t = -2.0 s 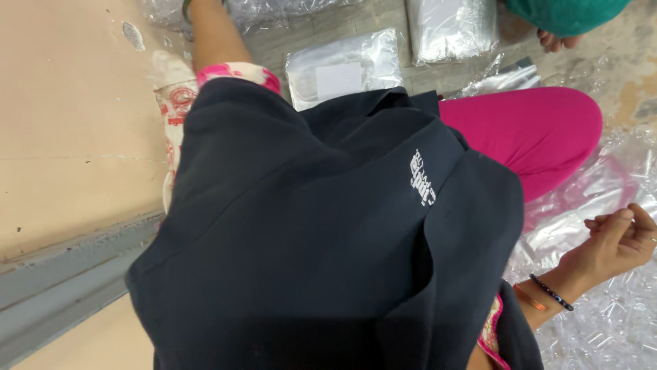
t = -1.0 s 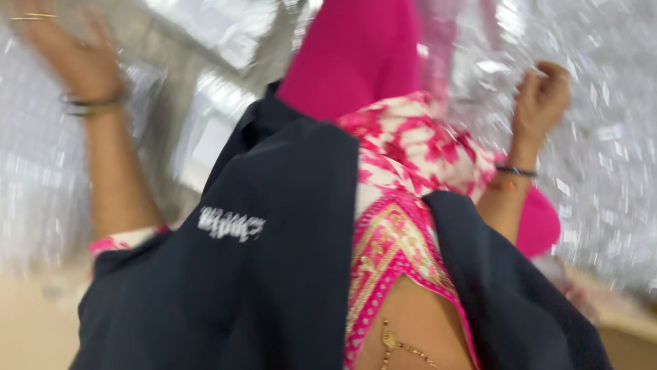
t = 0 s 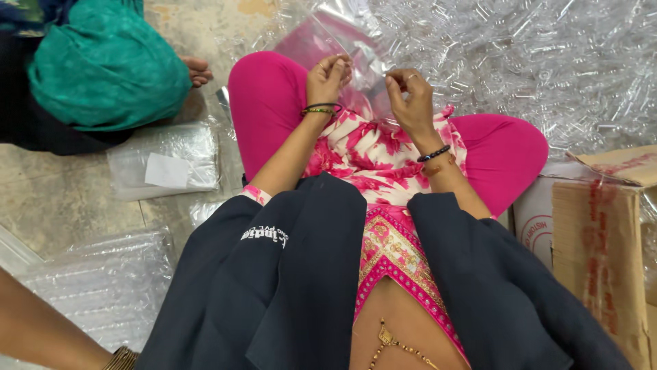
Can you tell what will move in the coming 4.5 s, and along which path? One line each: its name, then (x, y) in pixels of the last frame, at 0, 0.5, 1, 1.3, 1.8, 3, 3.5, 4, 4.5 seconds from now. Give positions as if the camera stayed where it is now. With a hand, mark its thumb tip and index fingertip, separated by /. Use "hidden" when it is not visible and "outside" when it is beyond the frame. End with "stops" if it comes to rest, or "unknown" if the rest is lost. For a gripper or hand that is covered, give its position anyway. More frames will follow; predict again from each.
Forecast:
clear plastic bag: (334, 57) (325, 44) (375, 74) (397, 81) (430, 78) (312, 151) (376, 148) (347, 155) (338, 145)
left hand: (344, 52)/(352, 49) (335, 54)/(341, 57) (391, 102)/(379, 112) (390, 122)/(396, 106) (454, 144)/(488, 126) (331, 52)/(328, 20) (448, 56)/(459, 21) (411, 109)/(418, 75) (426, 107)/(425, 61)
right hand: (390, 78)/(389, 77) (374, 70)/(373, 64) (441, 112)/(444, 113) (460, 102)/(488, 89) (454, 99)/(472, 80) (294, 206)/(279, 191) (498, 151)/(493, 149) (469, 29)/(463, 18) (461, 67)/(485, 51)

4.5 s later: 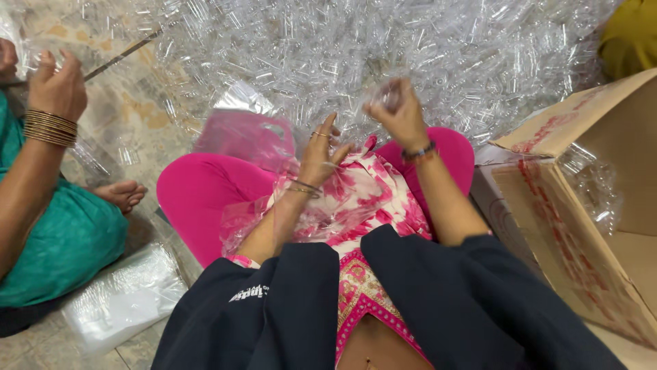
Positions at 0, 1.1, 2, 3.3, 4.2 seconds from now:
clear plastic bag: (293, 211) (271, 214) (261, 213) (266, 209) (255, 212)
stack of clear plastic cups: (337, 146) (326, 151) (341, 149) (305, 151) (300, 155)
left hand: (354, 148)/(335, 111) (335, 151)/(321, 125) (339, 166)/(339, 134) (293, 133)/(312, 118) (281, 130)/(306, 116)
right hand: (366, 106)/(380, 86) (349, 122)/(358, 103) (357, 154)/(349, 154) (399, 139)/(409, 122) (408, 151)/(411, 137)

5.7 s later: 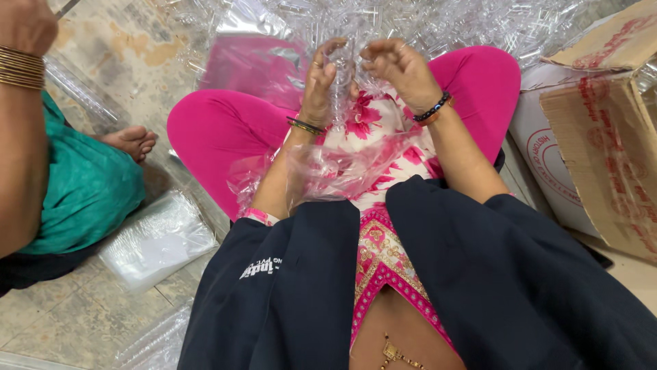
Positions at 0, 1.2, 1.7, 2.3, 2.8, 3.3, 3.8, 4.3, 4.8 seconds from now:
clear plastic bag: (303, 170) (288, 159) (272, 155) (264, 144) (262, 161) (263, 181) (254, 172) (247, 170) (253, 174)
stack of clear plastic cups: (344, 80) (379, 74) (335, 58) (346, 55) (370, 95) (369, 69) (377, 75) (373, 71) (377, 68)
left hand: (331, 69)/(340, 40) (372, 100)/(373, 59) (342, 71)/(321, 39) (349, 81)/(334, 48) (357, 124)/(350, 85) (326, 101)/(324, 100) (333, 106)/(333, 99) (342, 111)/(328, 86) (353, 115)/(323, 71)
right hand: (375, 64)/(371, 52) (409, 58)/(412, 64) outside outside (413, 75)/(404, 60) (430, 35)/(427, 10) (408, 60)/(437, 25) (399, 64)/(448, 23) (374, 90)/(442, 36)

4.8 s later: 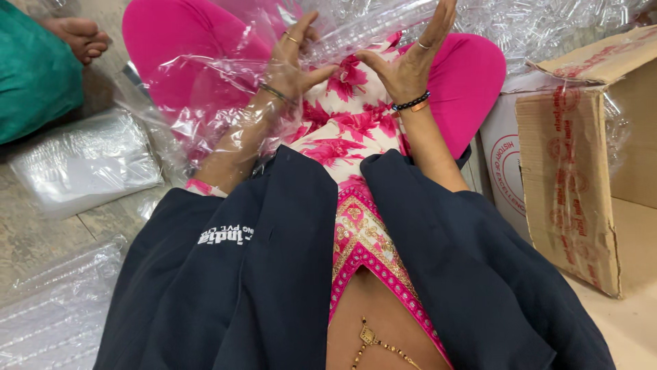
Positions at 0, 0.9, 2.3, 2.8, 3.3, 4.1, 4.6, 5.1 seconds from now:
clear plastic bag: (216, 108) (217, 97) (289, 66) (325, 54) outside (296, 16) (428, 14) (418, 34)
stack of clear plastic cups: (372, 27) (429, 17) (324, 26) (372, 31) (370, 43) (345, 24) outside outside
left hand: (336, 73)/(315, 14) (352, 53)/(350, 15) (302, 77)/(301, 62) (303, 50)/(299, 41) (323, 30)/outside (350, 81)/(407, 69) (354, 136)/(393, 128) (344, 28)/(370, 31)
right hand: (363, 52)/(443, 8) (372, 49)/(387, 28) (345, 70)/(367, 38) (385, 79)/(408, 52) (385, 101)/(408, 68) (355, 91)/(366, 54) outside (440, 13)/outside

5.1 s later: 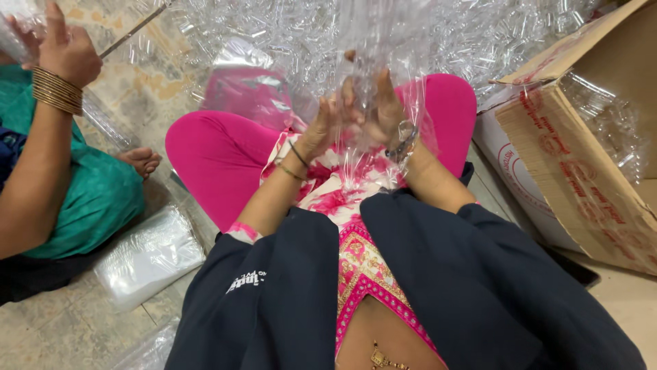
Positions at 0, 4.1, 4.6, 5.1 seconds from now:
clear plastic bag: (382, 87) (320, 161) stops
stack of clear plastic cups: hidden (302, 72) (315, 69) (317, 71)
left hand: (323, 100)/(348, 96) (316, 62)/(306, 48) (329, 73)/(317, 43) (328, 83)/(316, 48)

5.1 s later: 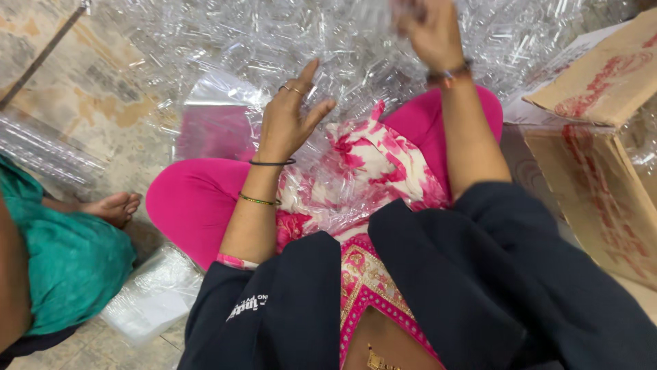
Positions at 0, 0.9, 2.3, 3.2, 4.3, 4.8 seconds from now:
stack of clear plastic cups: (318, 92) (328, 90) (372, 92) (328, 126) (350, 137) (373, 149)
left hand: (333, 106)/(316, 63) (331, 111)/(316, 68) (324, 145)/(320, 102) (336, 129)/(322, 101) (279, 164)/(285, 154) (323, 201)/(304, 180)

